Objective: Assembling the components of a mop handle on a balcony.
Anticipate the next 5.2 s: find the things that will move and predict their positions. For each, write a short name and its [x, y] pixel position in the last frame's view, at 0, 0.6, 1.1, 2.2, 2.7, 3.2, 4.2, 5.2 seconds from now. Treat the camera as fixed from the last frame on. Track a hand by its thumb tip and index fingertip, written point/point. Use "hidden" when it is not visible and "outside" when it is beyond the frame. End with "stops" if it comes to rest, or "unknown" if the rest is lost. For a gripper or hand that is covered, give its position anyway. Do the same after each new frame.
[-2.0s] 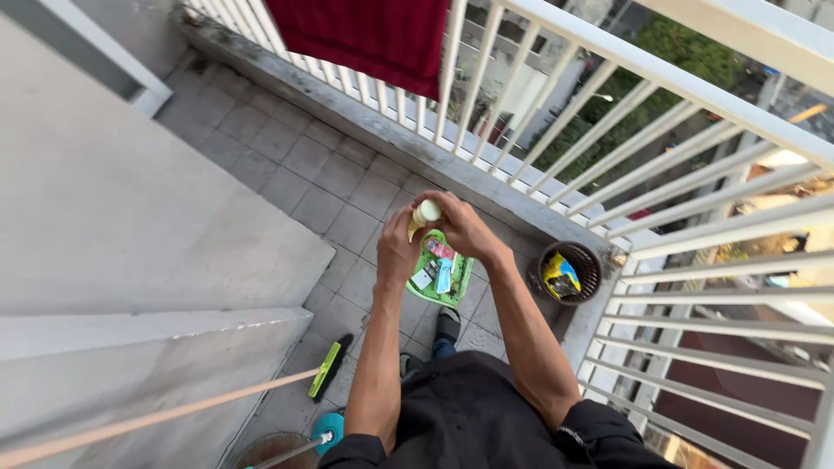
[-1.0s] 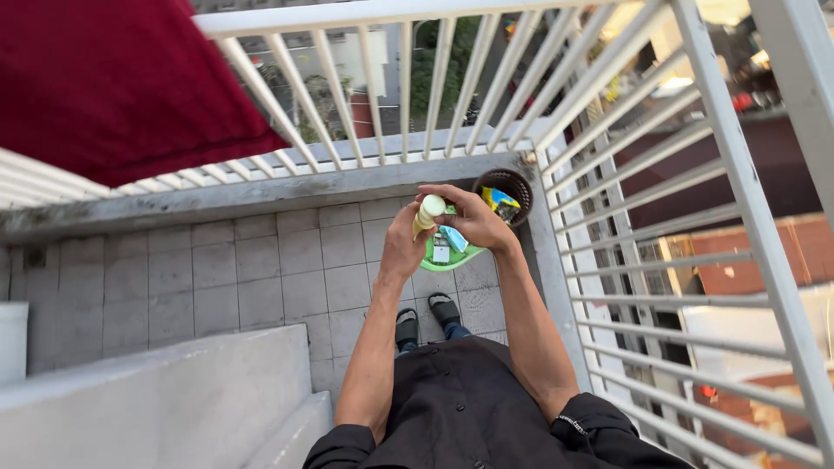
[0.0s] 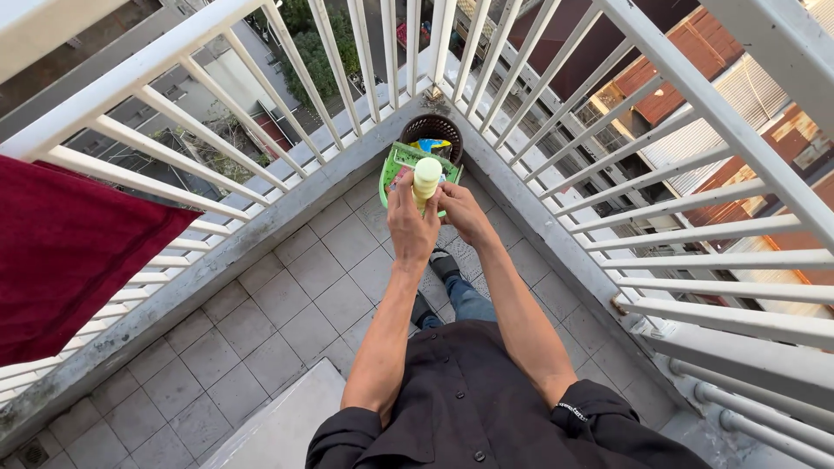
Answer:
green long-handled dustpan: [421, 179] [442, 163] [458, 144] [443, 120] [435, 129] [444, 123] [431, 103] [434, 104]
pile of wrappers and small cartons: [409, 175] [430, 158] [452, 138] [446, 115] [437, 124] [444, 116] [430, 95] [431, 95]
left hand: [439, 190]/[415, 172] [471, 179]/[445, 163] [498, 162]/[475, 145] [436, 126]/[435, 145] [426, 146]/[429, 159] [429, 151]/[434, 163] [395, 131]/[396, 148] [381, 139]/[391, 147]
right hand: [430, 190]/[424, 191] [454, 178]/[440, 178] [466, 173]/[456, 174] [441, 161]/[435, 164] [434, 166]/[426, 169] [439, 169]/[435, 169] [412, 151]/[408, 154] [408, 149]/[424, 163]

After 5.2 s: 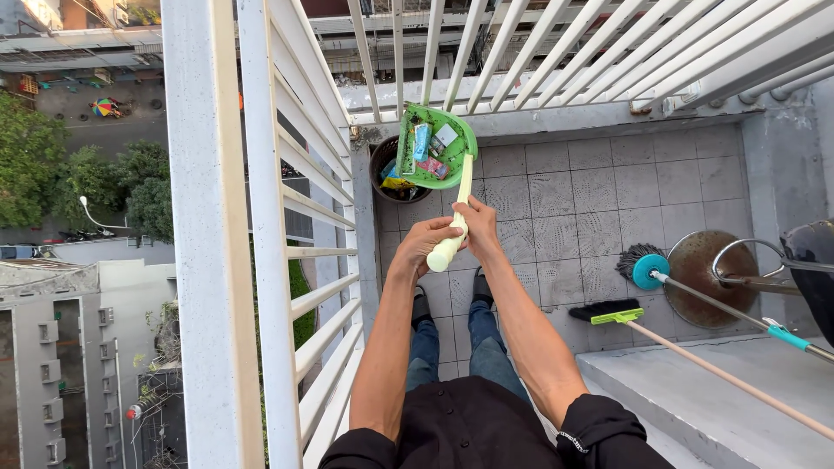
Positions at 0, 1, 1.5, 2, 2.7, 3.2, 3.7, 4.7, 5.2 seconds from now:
green long-handled dustpan: [440, 152] [444, 158] [438, 151] [431, 145] [426, 141] [425, 142] [419, 148] [415, 149] [412, 145]
pile of wrappers and small cartons: [430, 150] [431, 160] [427, 155] [421, 150] [418, 153] [417, 156] [411, 162] [407, 180] [404, 180]
left hand: [460, 228]/[462, 222] [462, 250]/[461, 233] [455, 247]/[454, 228] [455, 247]/[451, 224] [453, 239]/[449, 215] [450, 223]/[448, 210] [443, 236]/[447, 215] [440, 222]/[442, 210] [437, 225]/[441, 211]
right hand: [455, 204]/[467, 197] [456, 216]/[467, 203] [449, 212]/[460, 197] [443, 207]/[455, 192] [440, 201]/[449, 186] [437, 204]/[446, 190] [431, 215]/[441, 199] stops

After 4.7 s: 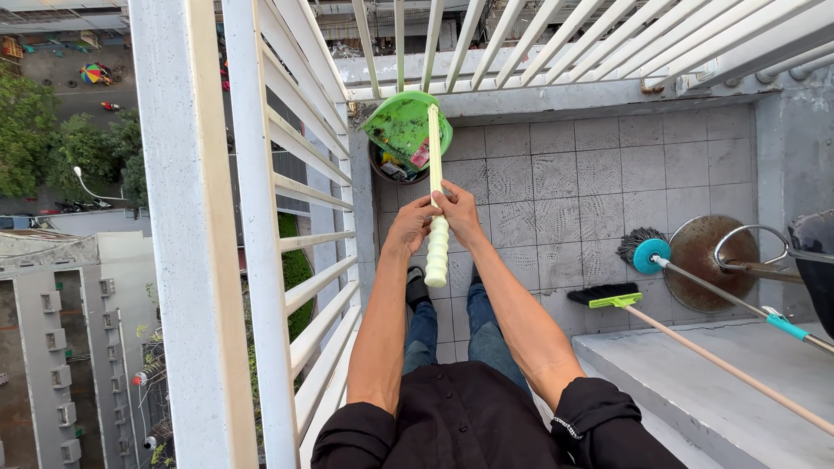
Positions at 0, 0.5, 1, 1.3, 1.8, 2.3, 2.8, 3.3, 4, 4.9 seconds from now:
green long-handled dustpan: [414, 130] [411, 126] [410, 125] [408, 128] [408, 124] [410, 132] [412, 126] [444, 128] [501, 157] [572, 188]
left hand: [440, 209]/[441, 196] [436, 212]/[441, 197] [437, 221]/[442, 205] [435, 231]/[439, 211] [434, 235]/[439, 218] [433, 238]/[439, 221] [434, 233]/[439, 215] [459, 211]/[462, 198] [523, 186]/[526, 178] [630, 207]/[657, 193]
right hand: [434, 193]/[440, 180] [430, 195]/[435, 182] [429, 203]/[436, 188] [424, 212]/[432, 195] [425, 215]/[431, 198] [424, 218]/[432, 200] [424, 212]/[433, 195] [454, 192]/[461, 179] [526, 172]/[517, 168] [632, 171]/[619, 166]

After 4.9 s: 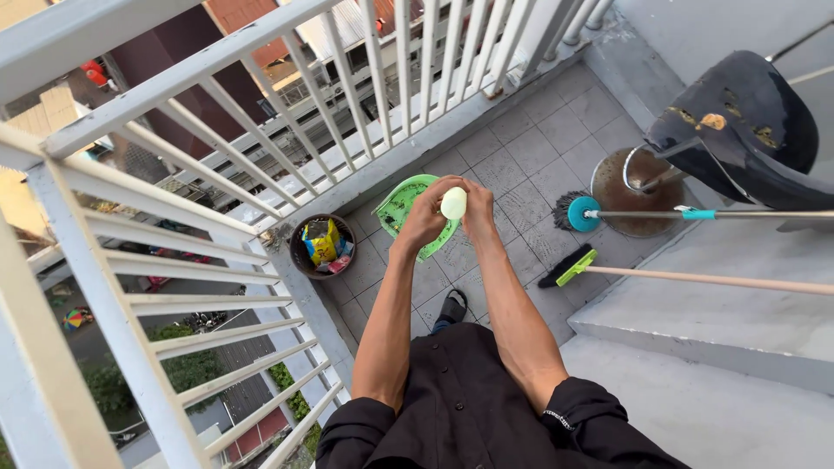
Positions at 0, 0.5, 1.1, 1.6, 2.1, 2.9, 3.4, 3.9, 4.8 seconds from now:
green long-handled dustpan: [420, 216] [457, 217] [448, 192] [455, 177] [475, 171] [534, 213] [563, 239] [587, 242] [612, 267]
left hand: [459, 209]/[467, 189] [481, 178]/[490, 158] [482, 148]/[493, 122] [499, 137]/[525, 88] [533, 150]/[569, 110] [623, 208]/[664, 187] [645, 250]/[700, 233] [659, 277]/[716, 282] [660, 315]/[686, 329]
right hand: [463, 177]/[453, 179] [492, 166]/[482, 164] [489, 154]/[494, 125] [500, 117]/[519, 101] [538, 134]/[564, 124] [623, 205]/[645, 204] [647, 247]/[671, 251] [662, 278]/[687, 291] [661, 314]/[683, 339]

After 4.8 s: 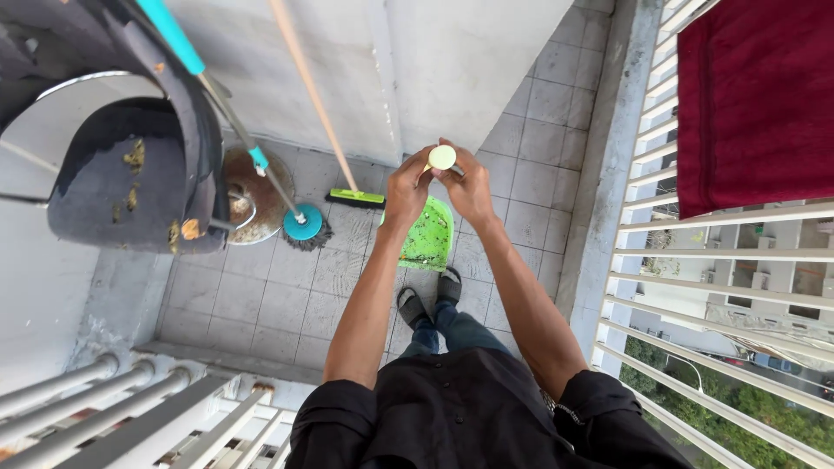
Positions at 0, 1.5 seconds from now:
green long-handled dustpan: [425, 232] [425, 177]
left hand: [434, 169]/[436, 147] [438, 142]/[443, 123]
right hand: [433, 170]/[440, 141] [443, 144]/[448, 119]

